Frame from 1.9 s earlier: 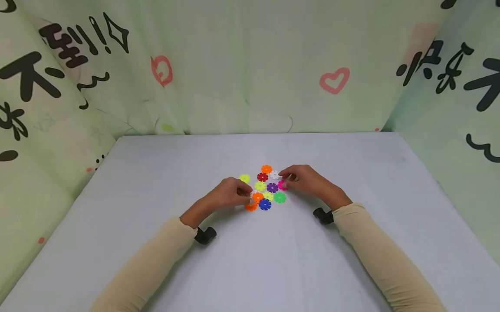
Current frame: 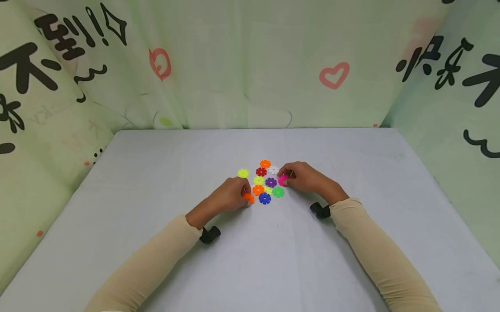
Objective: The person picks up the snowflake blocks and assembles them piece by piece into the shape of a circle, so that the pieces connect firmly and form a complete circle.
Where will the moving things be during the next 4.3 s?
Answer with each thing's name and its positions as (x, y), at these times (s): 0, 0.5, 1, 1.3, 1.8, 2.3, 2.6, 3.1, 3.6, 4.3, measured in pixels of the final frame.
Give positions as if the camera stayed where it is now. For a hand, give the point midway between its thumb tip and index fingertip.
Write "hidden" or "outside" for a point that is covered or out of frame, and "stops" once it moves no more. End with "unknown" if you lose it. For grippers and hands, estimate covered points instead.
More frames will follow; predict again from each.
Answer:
orange snowflake block: (249, 198) (252, 184) (258, 178) (259, 176) (257, 177) (253, 178) (249, 178) stops
pink snowflake block: (283, 180) (279, 178) (268, 172) (267, 173) (264, 177) (260, 175) (256, 173) (254, 169) (255, 171) (257, 172)
white snowflake block: (273, 170) (273, 170) (273, 170) (273, 170) (273, 170) (273, 170) (273, 170) (272, 170) (269, 162) (262, 165)
left hand: (257, 198) (260, 184) (266, 175) (265, 173) (264, 176) (261, 176) (259, 176) (259, 172) stops
right hand: (288, 180) (286, 178) (279, 172) (277, 173) (274, 179) (274, 177) (284, 169) (280, 169) (276, 161) (268, 162)

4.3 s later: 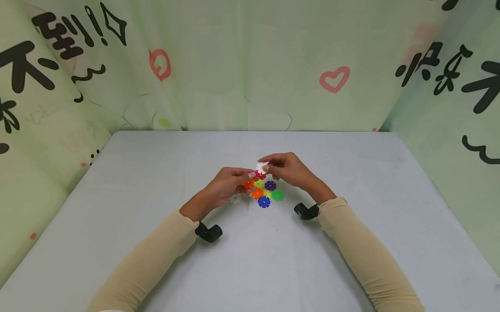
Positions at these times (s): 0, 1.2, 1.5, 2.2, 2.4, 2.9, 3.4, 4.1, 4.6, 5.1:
orange snowflake block: (248, 185) (249, 185) (248, 185) (237, 186) (237, 187) (238, 191) (235, 194) (239, 194) stops
pink snowflake block: (256, 175) hidden hidden (245, 180) (244, 180) (242, 182) stops
white snowflake block: (262, 167) (260, 168) (258, 169) (249, 172) (249, 173) (250, 176) (249, 180) stops
purple snowflake block: (270, 185) (270, 185) (270, 185) (270, 185) (270, 185) (271, 186) (272, 182) (261, 173) (257, 174) (256, 175)
right hand: (268, 165) (268, 165) (267, 167) (275, 175) (277, 179) (277, 185) (278, 182) (269, 171) (265, 175) (266, 176)

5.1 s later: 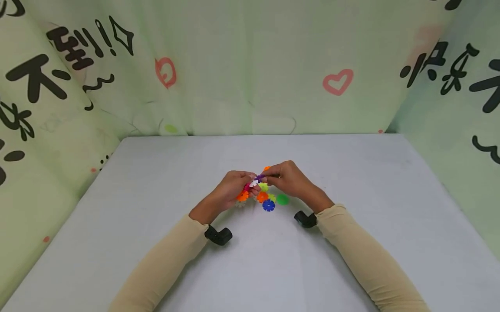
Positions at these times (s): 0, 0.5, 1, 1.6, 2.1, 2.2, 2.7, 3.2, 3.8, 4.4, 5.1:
pink snowflake block: (248, 188) (241, 190) (242, 196) stops
purple snowflake block: (259, 178) (252, 179) (250, 183) (251, 180) (250, 181) (250, 181) (252, 180) (255, 179) (253, 181) hidden hidden
orange snowflake block: (266, 169) (266, 169) (266, 169) (268, 169) (271, 169) (272, 171) (269, 171) (264, 171) (259, 174) stops
right hand: (269, 179) (271, 177) (278, 169) (276, 169) (279, 169) (280, 168) (278, 168) (272, 168) (267, 170) stops

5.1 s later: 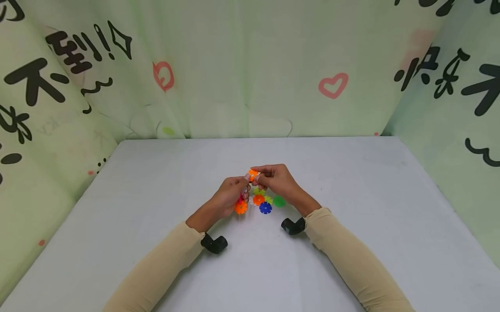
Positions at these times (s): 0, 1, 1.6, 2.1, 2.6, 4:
orange snowflake block: (241, 207) (238, 208) (237, 214) (237, 216) (242, 215) (247, 218)
pink snowflake block: (241, 198) (237, 200) (235, 204) (236, 207) (239, 207) (241, 211)
white snowflake block: (245, 192) (238, 192) (238, 197) (239, 200) (241, 200) (235, 204)
purple snowflake block: hidden (241, 185) (239, 189) (241, 192) (243, 192) (236, 195)
orange snowflake block: (253, 175) (246, 177) (246, 183) (247, 185) (247, 184) (237, 186)
red snowflake block: (262, 182) (262, 182) (264, 182) (260, 180) (255, 177) (241, 179)
left hand: (258, 180) (252, 178) (253, 177) (254, 180) (254, 179) (248, 175)
right hand: (261, 173) (269, 177) (271, 182) (269, 178) (266, 176) (263, 191)

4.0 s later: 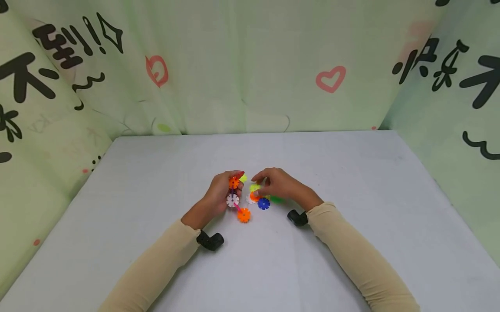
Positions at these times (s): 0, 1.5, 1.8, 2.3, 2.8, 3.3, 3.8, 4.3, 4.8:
orange snowflake block: (245, 215) (248, 221) (248, 222) (247, 223) (247, 222) (248, 219) (246, 224) (247, 225) (254, 225)
pink snowflake block: (238, 208) (242, 213) (242, 214) (242, 215) (243, 214) (240, 211) (238, 216) (240, 218) (245, 220)
white snowflake block: (233, 200) (237, 205) (236, 206) (237, 206) (238, 205) (235, 204) (232, 209) (234, 210) (237, 214)
purple snowflake block: (233, 192) (236, 197) (236, 198) (237, 198) (238, 198) (236, 195) (231, 199) (233, 201) (235, 205)
orange snowflake block: (234, 183) (240, 188) (241, 189) (241, 189) (243, 190) (240, 186) (235, 191) (236, 193) (235, 197)
red snowflake block: (237, 176) (247, 180) (247, 181) (246, 183) (245, 182) (244, 181) (240, 184) (240, 186) (238, 189)
orange snowflake block: (255, 196) (257, 179) (258, 174) (252, 177) (253, 177) (251, 174) (245, 178) (245, 179) (242, 181)
blue snowflake block: (263, 204) (263, 204) (263, 204) (263, 204) (263, 204) (263, 204) (263, 204) (264, 201) (263, 193)
left hand: (245, 172) (255, 176) (256, 178) (256, 179) (257, 180) (254, 175) stops
right hand: (260, 187) (264, 176) (264, 171) (261, 173) (261, 174) (263, 172) (269, 191) (270, 199) (269, 191)

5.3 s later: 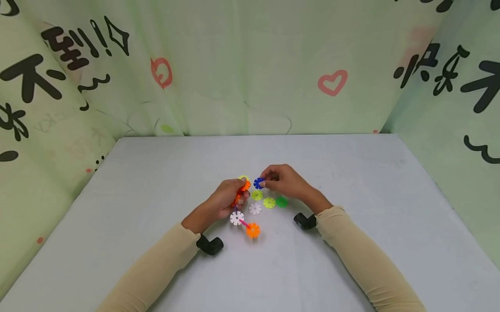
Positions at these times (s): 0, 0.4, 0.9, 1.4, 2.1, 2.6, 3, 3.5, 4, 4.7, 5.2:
orange snowflake block: (253, 231) (254, 232) (255, 233) (261, 233) (268, 228) stops
pink snowflake block: (245, 224) (246, 225) (247, 226) (253, 228) (259, 227) stops
white snowflake block: (237, 218) (239, 219) (239, 219) (243, 224) (249, 227) stops
purple snowflake block: (235, 209) (237, 210) (237, 211) (239, 216) (243, 220) stops
orange snowflake block: (237, 200) (239, 200) (237, 202) (236, 207) (237, 212) stops
red snowflake block: (240, 193) (242, 193) (242, 195) (237, 197) (237, 203) stops
orange snowflake block: (246, 185) (248, 186) (248, 189) (241, 189) (241, 197) stops
blue snowflake block: (259, 183) (258, 180) (255, 183) (249, 183) (248, 190) stops
yellow snowflake block: (269, 203) (269, 203) (269, 203) (269, 203) (268, 203) (270, 202) (271, 197) (268, 185) (260, 181) (255, 182) (255, 181)
right hand: (267, 183) (267, 181) (264, 185) (266, 187) (275, 200) (275, 202) (275, 196) (272, 183) (266, 177) stops

